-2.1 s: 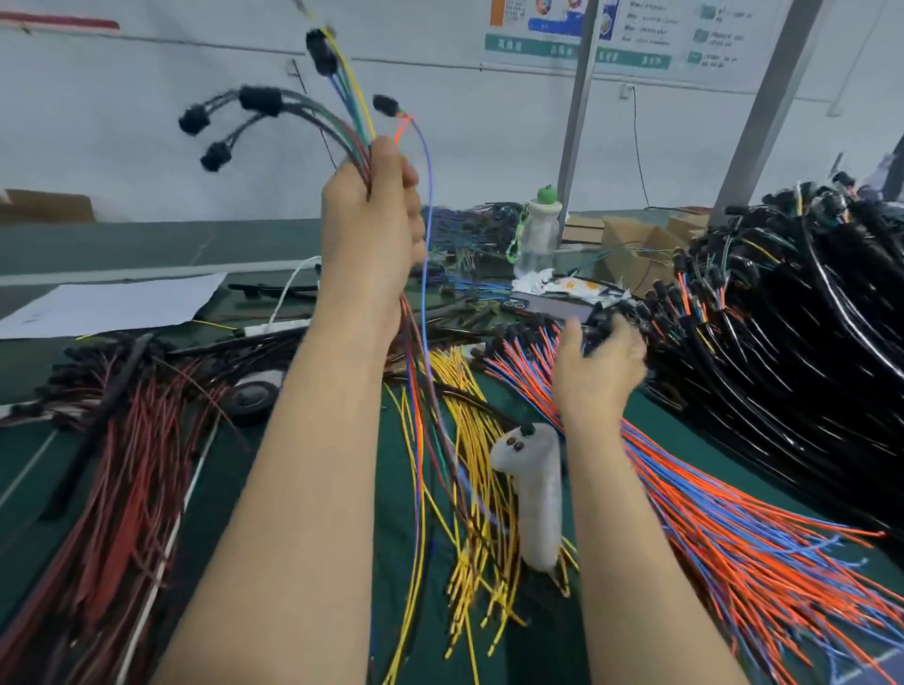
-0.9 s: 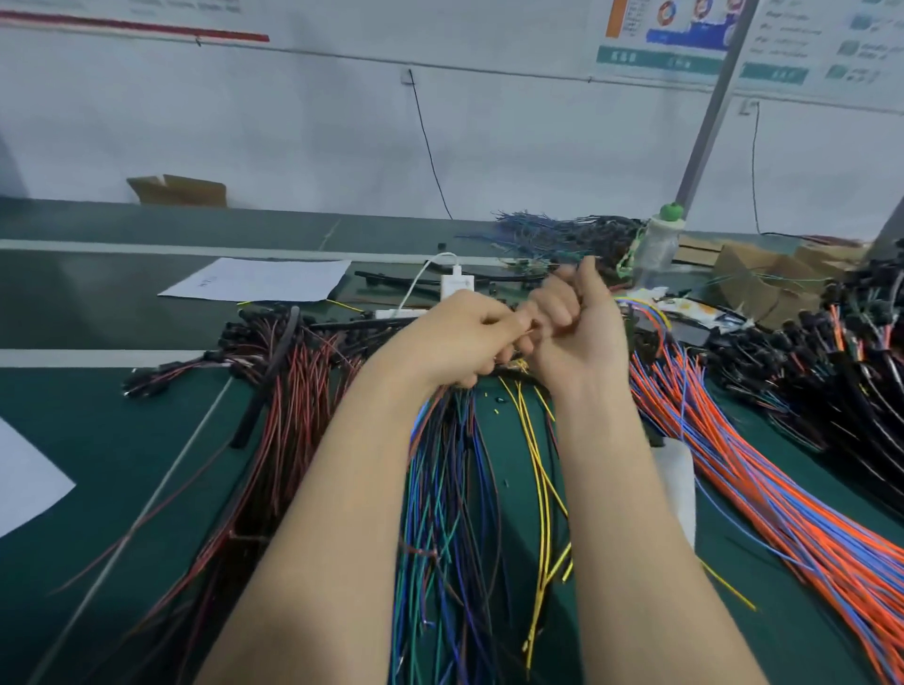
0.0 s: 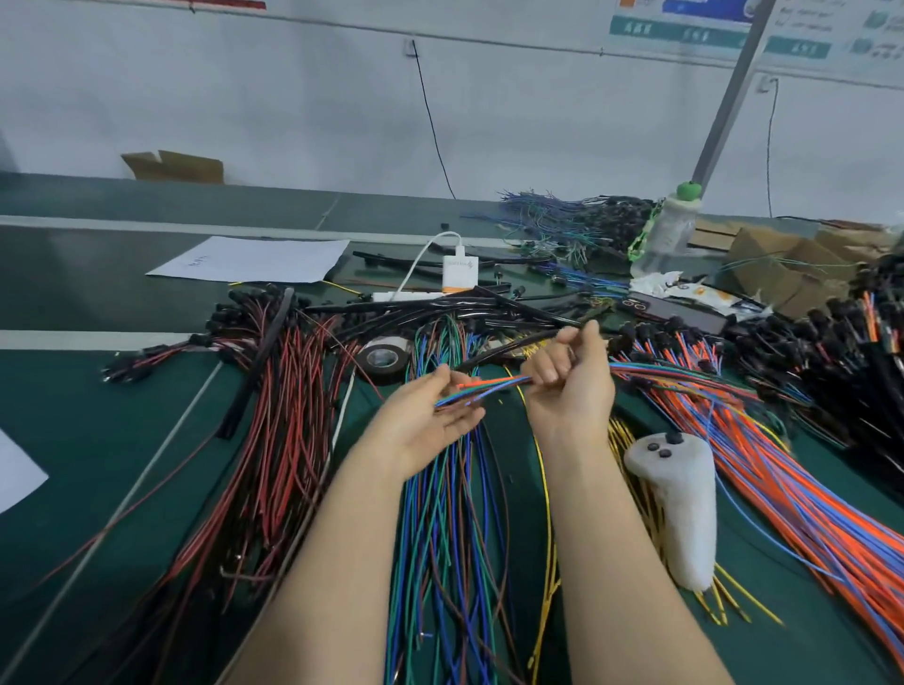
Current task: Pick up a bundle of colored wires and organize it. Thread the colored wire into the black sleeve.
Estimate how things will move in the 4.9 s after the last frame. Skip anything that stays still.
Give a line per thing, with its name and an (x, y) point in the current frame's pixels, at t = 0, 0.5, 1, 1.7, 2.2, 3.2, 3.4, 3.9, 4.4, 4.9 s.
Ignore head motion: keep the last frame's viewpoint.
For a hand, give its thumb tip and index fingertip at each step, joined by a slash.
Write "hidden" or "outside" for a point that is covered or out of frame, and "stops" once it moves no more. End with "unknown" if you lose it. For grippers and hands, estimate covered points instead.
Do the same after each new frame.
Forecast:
bundle of multicolored wires with connectors: (629, 371) (625, 393) (642, 397) (642, 402) (645, 410) (621, 405) (644, 412) (645, 416) (643, 416) (637, 414)
left hand: (451, 367)/(469, 383) (470, 369)/(484, 400) (495, 396)/(502, 407) (503, 421)/(513, 405) (509, 412)/(518, 395) (456, 353)/(491, 365) (502, 374)/(508, 402) (507, 384)/(512, 411) (487, 373)/(487, 390) (266, 388)/(275, 365)
right hand: (588, 321)/(564, 340) (571, 336)/(545, 357) (598, 344)/(563, 363) (606, 353)/(574, 367) (601, 362)/(576, 369) (554, 355)/(524, 371) (591, 359)/(561, 369) (586, 364)/(563, 373) (591, 362)/(567, 369) (586, 363)/(558, 370)

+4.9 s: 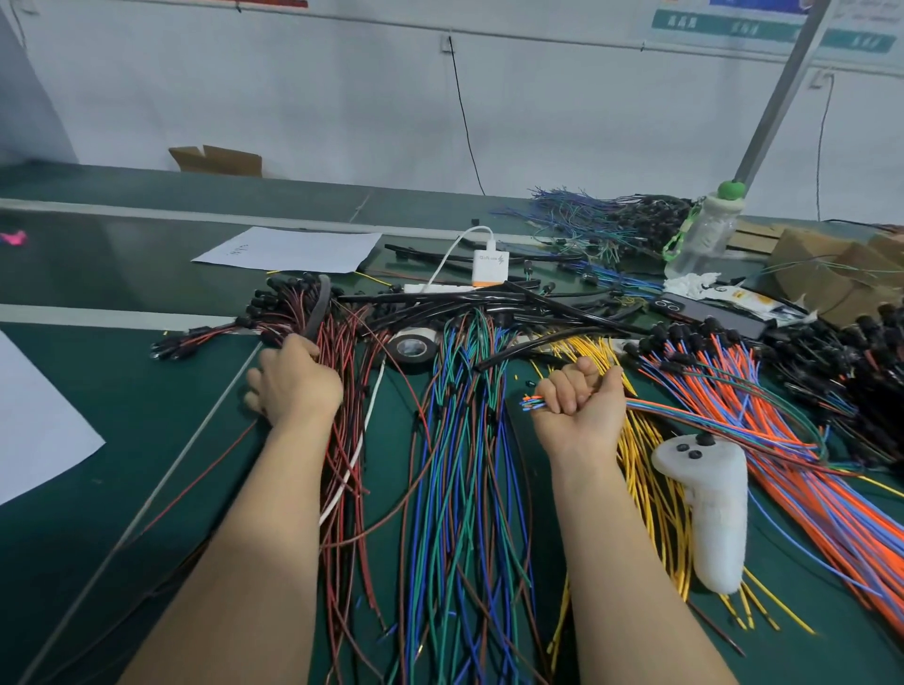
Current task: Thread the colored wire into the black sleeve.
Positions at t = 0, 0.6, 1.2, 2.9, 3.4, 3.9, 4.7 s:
bundle of multicolored wires with connectors: (667, 412) (674, 416) (682, 423) (684, 422) (684, 425) stops
black sleeve tube: (307, 336) (411, 232) (428, 360) (407, 362) (409, 365) (412, 366) (424, 366)
left hand: (300, 371)/(309, 349) (489, 323)/(494, 304) (488, 369)/(490, 369) (521, 368)/(524, 368) (520, 374)/(524, 369) (524, 375)/(532, 379) (527, 374)/(534, 379)
right hand: (615, 360)/(586, 365) (617, 358)/(592, 363) (634, 365)/(611, 364) (646, 367)/(609, 367) unknown

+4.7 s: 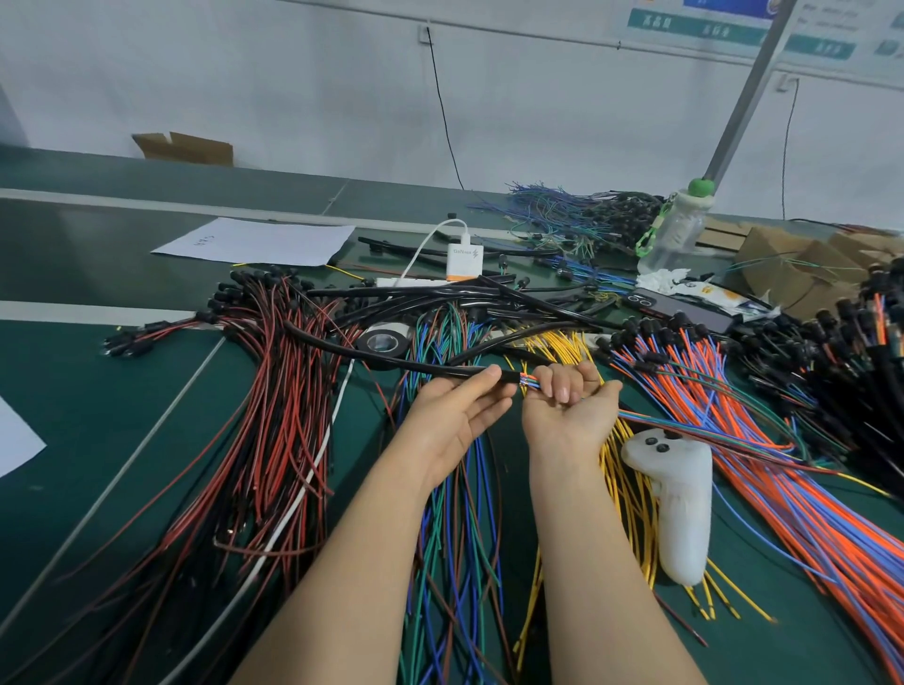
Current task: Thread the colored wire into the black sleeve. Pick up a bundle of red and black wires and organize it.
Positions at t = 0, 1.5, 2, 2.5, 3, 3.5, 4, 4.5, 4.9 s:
black sleeve tube: (390, 362) (384, 365) (388, 369) (386, 366) (384, 369) (386, 370) (377, 363) (509, 290) (509, 315)
left hand: (498, 368)/(506, 374) (501, 373)/(515, 375) (505, 377)/(516, 380) (506, 375)/(513, 372) (505, 376)/(514, 374) (506, 372)/(518, 377) (495, 369)/(509, 373) (519, 376)/(518, 399) (518, 386)/(517, 407)

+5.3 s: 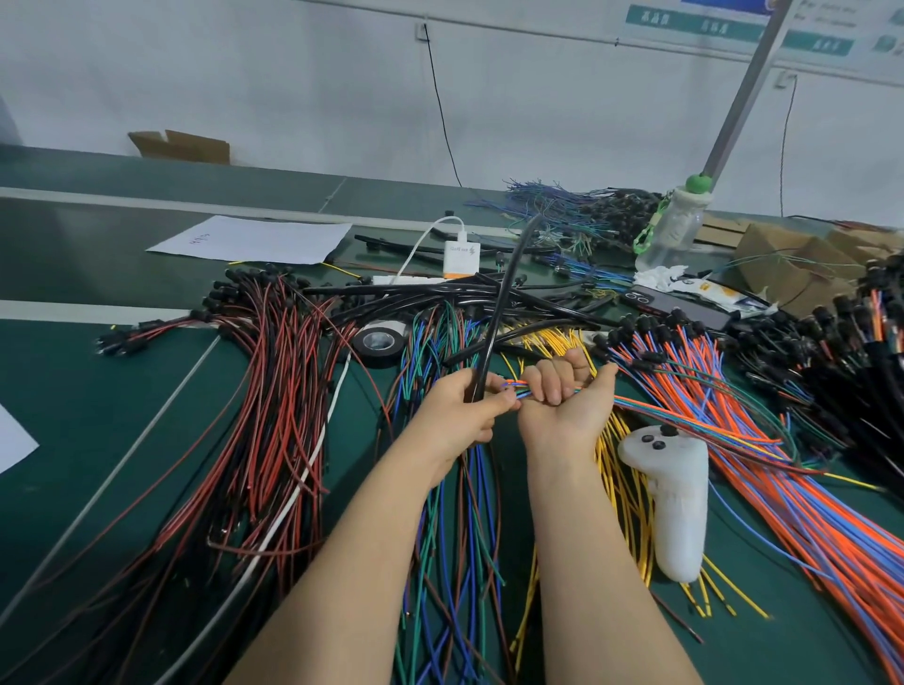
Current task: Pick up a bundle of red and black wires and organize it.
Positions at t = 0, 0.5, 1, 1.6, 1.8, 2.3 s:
left hand: (512, 396)/(509, 392) (507, 377)/(507, 382) (497, 383)/(504, 386) stops

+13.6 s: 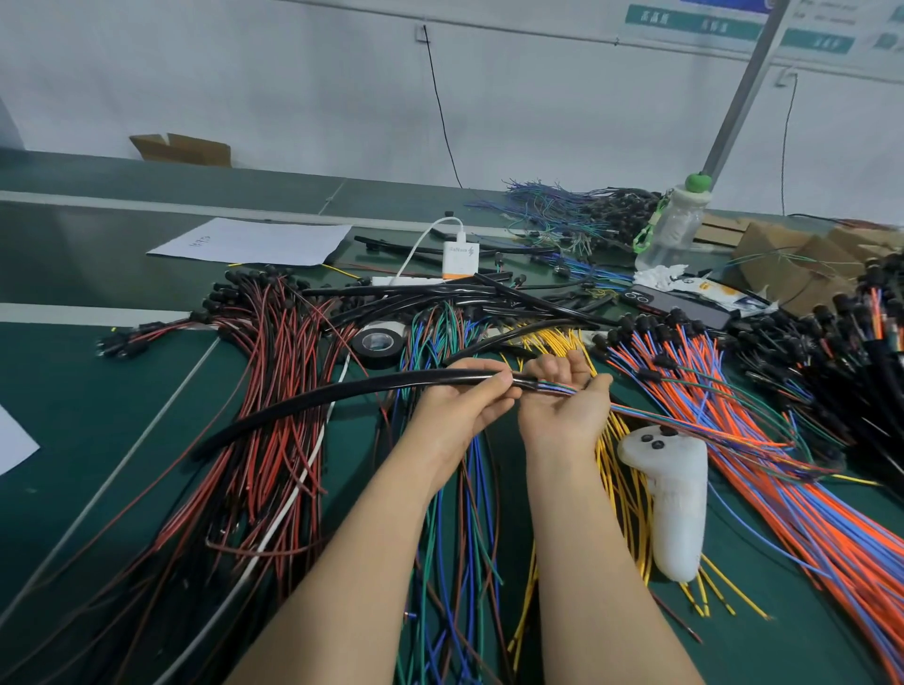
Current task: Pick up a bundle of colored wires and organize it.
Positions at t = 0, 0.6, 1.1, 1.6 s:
bundle of multicolored wires with connectors: (650, 417) (601, 386) (561, 380) (526, 356)
black sleeve tube: (353, 387) (297, 404) (280, 406) (285, 403)
left hand: (509, 376)/(511, 370) (446, 345)/(448, 342) (431, 349)/(433, 348) (438, 347)/(439, 348)
right hand: (591, 367)/(570, 357) (588, 345)/(559, 365) (582, 345)/(560, 366) (566, 334)/(545, 352)

